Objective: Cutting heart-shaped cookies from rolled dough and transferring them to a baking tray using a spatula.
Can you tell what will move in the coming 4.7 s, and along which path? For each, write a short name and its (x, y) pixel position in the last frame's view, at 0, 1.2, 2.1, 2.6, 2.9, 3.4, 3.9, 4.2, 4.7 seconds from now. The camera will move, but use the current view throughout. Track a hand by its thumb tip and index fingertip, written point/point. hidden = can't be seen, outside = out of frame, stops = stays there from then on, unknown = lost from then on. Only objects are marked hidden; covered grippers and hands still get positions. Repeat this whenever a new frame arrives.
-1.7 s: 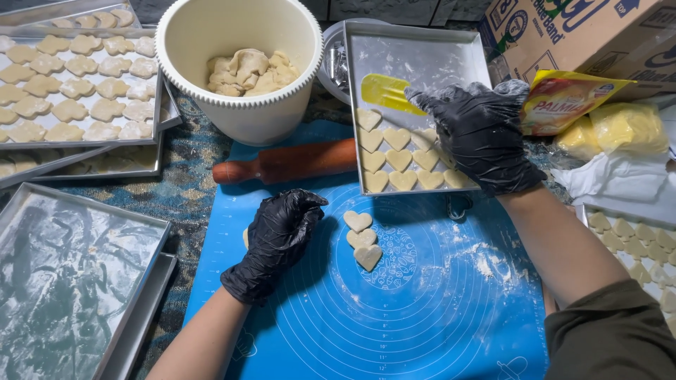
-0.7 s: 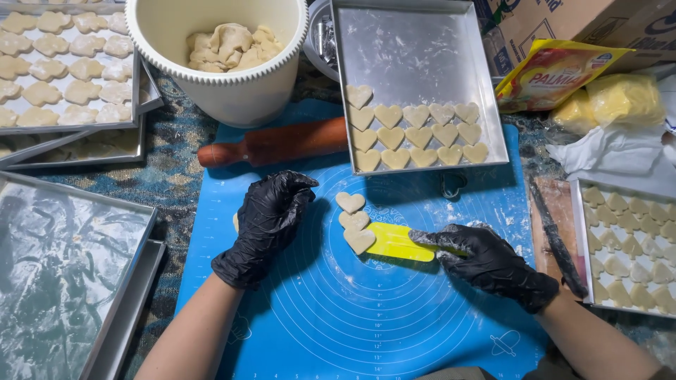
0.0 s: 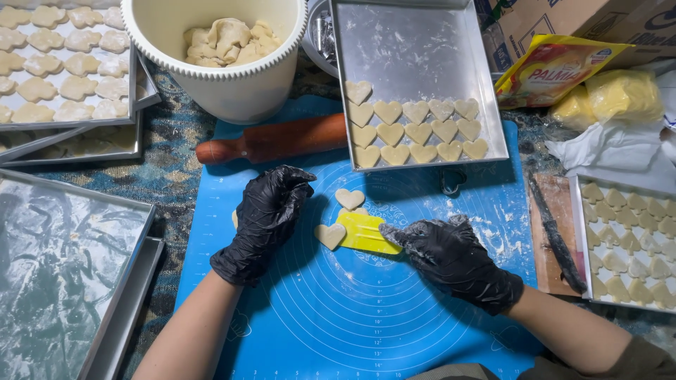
yellow spatula: (384, 236) (363, 231) (429, 115) (442, 81) (429, 84) (449, 141) (419, 218) stops
heart-shaped dough cookie: (331, 235) (303, 236) (386, 93) stops
left hand: (303, 182)/(311, 180) (279, 238)/(260, 237) (299, 243)/(289, 198) (295, 229)/(297, 193) (293, 225)/(297, 191) (298, 231)/(301, 206) (324, 255)/(336, 234) (323, 254)/(332, 226) (332, 247)/(338, 222)
right hand: (399, 265)/(412, 214) (386, 257)/(379, 224) (437, 148)/(440, 112) (453, 118)/(464, 91) (448, 114)/(448, 94) (470, 166)/(464, 133) (446, 229)/(434, 199) (449, 228)/(436, 200) (452, 234)/(439, 205)

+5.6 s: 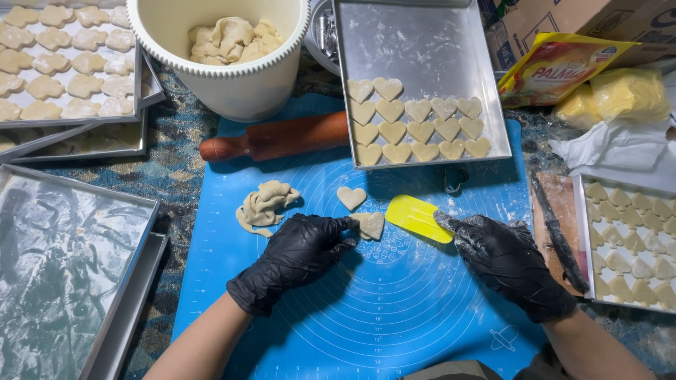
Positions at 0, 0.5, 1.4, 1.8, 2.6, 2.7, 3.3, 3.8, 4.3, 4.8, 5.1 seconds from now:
yellow spatula: (435, 224) (443, 222) (442, 231) (490, 181) (474, 69) (477, 62) (457, 69) (498, 78) (443, 211) (422, 207) (415, 232)
heart-shaped dough cookie: (372, 225) (391, 230) (395, 228) (436, 171) (416, 86) stops
heart-shaped dough cookie: (359, 222) (359, 222) (359, 222) (359, 222) (359, 222) (359, 222) (359, 222) (359, 222) (359, 222) (374, 211) (359, 262)
left hand: (349, 239)/(356, 226) (376, 254)/(372, 222) (375, 262)/(382, 236) (373, 250)/(381, 234) (365, 247)/(375, 237) (366, 246)/(374, 239) (363, 248)/(374, 238) (346, 223)/(345, 222) (355, 236)/(339, 230) (354, 237)/(353, 221) (327, 215)/(332, 210)
right hand: (467, 239)/(454, 213) (467, 236)/(456, 215) (469, 242)/(463, 223) (515, 197)/(498, 180) (498, 77)/(488, 55) (499, 72)/(494, 52) (474, 82)/(483, 66) (512, 85)/(512, 68) (467, 226)/(460, 203) (439, 236)/(436, 212) (451, 235)/(447, 217)

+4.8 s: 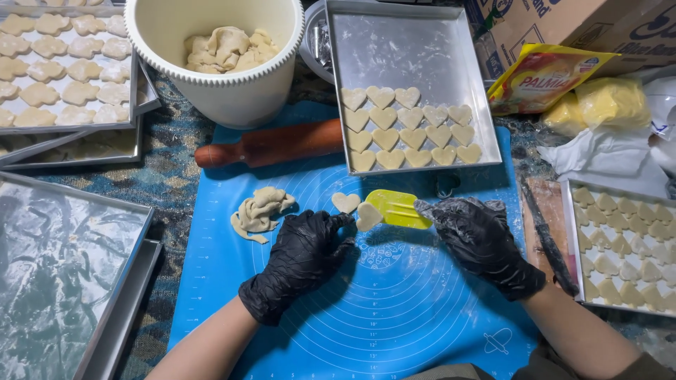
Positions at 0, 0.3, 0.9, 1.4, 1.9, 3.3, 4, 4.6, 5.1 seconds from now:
yellow spatula: (415, 212) (409, 237) (404, 236) (412, 243) (473, 174) (473, 83) (492, 103) (477, 80) (504, 83)
heart-shaped dough cookie: (368, 216) (353, 268) (360, 259) (362, 260) (423, 169) (432, 94) stops
left hand: (348, 243)/(347, 226) (321, 221)/(326, 216) (345, 262)/(322, 255) (351, 268)/(321, 256) (352, 264)/(317, 258) (354, 262)/(322, 258) (354, 261)/(324, 258) (355, 262)/(324, 260) (353, 253)/(326, 252)
right hand: (432, 241)/(429, 218) (443, 240)/(439, 222) (421, 257)/(417, 216) (429, 258)/(421, 226) (496, 188)/(479, 171) (499, 93)/(496, 77) (507, 114)/(511, 98) (503, 92)/(491, 72) (525, 99)/(529, 85)

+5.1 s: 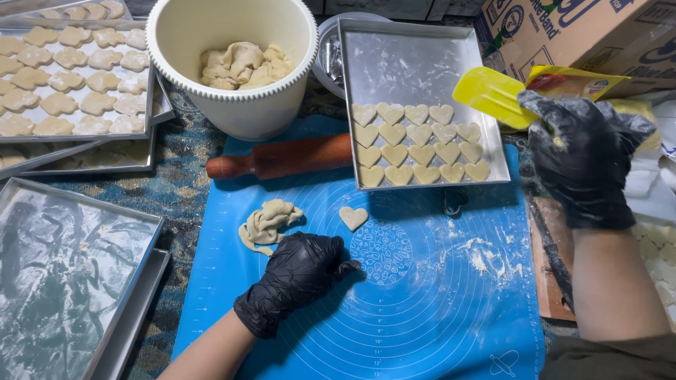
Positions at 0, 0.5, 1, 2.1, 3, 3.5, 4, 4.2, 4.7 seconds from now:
yellow spatula: (515, 104) (427, 237) (413, 227) (514, 114) (508, 95) (520, 127) (517, 115) (516, 111) (496, 108)
heart-shaped dough cookie: (353, 217) (353, 217) (367, 224) (467, 110) stops
left hand: (361, 269)/(334, 267) (346, 238)/(329, 205) (350, 249)/(339, 209) (345, 238)/(346, 219) stops
right hand: (537, 121)/(540, 107) (454, 258)/(447, 232) (437, 247)/(431, 217) (529, 131)/(528, 108) (542, 112)/(530, 97) (545, 131)/(556, 131) (569, 111)/(591, 131) (554, 111)/(563, 118) (523, 105)/(541, 100)

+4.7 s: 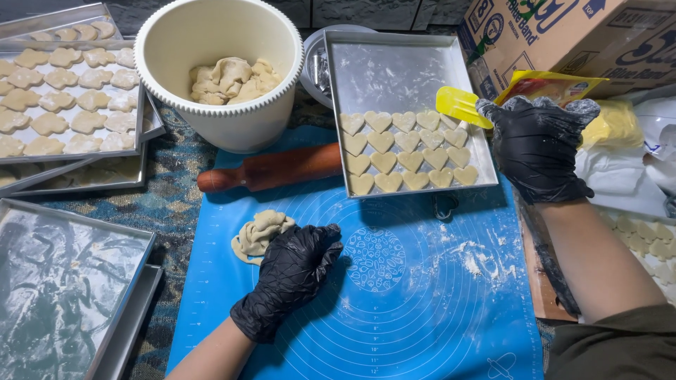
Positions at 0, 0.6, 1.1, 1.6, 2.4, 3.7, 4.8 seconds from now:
yellow spatula: (480, 112) (513, 148) (405, 271) (400, 270) (400, 271) (399, 261) (447, 136)
lump of dough scraps: (260, 234) (260, 234) (272, 214) (292, 224) hidden hidden hidden
left hand: (337, 248)/(338, 228) (338, 249)/(339, 228) (307, 229)/(296, 201) (297, 219)/(287, 221) (319, 235)/(315, 234) (318, 238)/(316, 231) (315, 242)/(314, 232)
right hand: (505, 109)/(523, 104) (528, 168)/(534, 152) (424, 289)/(420, 251) (417, 308)/(413, 250) (431, 311)/(410, 253) (428, 296)/(431, 259) (470, 168)/(469, 150)

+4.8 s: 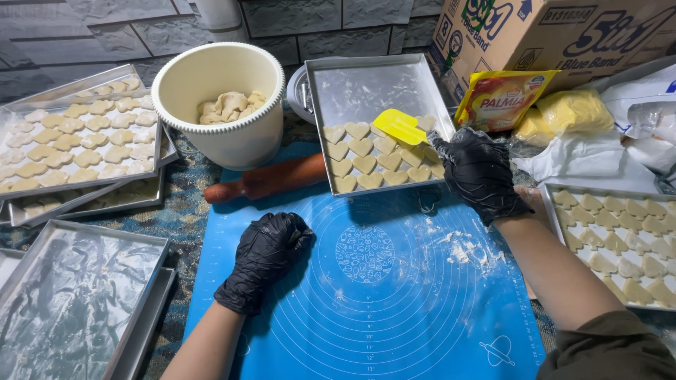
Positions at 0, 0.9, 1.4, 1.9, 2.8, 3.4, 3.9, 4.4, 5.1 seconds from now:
yellow spatula: (418, 133) (422, 139) (394, 218) (370, 250) stops
metal baking tray with heart cookies: (382, 121) (382, 121) (382, 121) (382, 121) (461, 112) outside outside (659, 257) (642, 253)
heart-shaped dough cookie: (358, 130) (358, 130) (358, 130) (358, 130) (422, 116) (649, 139) (645, 192) (629, 226) (620, 221)
heart-shaped dough cookie: (380, 129) (380, 129) (380, 129) (380, 129) (455, 120) outside (675, 218) (654, 251) (641, 246)
heart-shaped dough cookie: (404, 123) (404, 123) (404, 123) (404, 123) (485, 123) outside outside outside (665, 273)
heart-shaped dough cookie: (427, 122) (427, 122) (427, 122) (427, 122) (515, 126) outside outside outside outside
left hand: (306, 235)/(305, 227) (305, 233)/(304, 227) (293, 216)/(293, 223) (269, 210)/(271, 210) (278, 215)/(282, 209) (279, 222)/(288, 216) (274, 211)/(287, 217) (278, 211)/(291, 218) (269, 201)/(271, 194)
right hand: (445, 160)/(443, 145) (450, 165)/(445, 151) (431, 232)/(424, 213) (435, 175)/(418, 184) (508, 209)/(518, 226) outside (623, 287)/(625, 271) (651, 309)/(646, 301) (475, 218)/(464, 215)

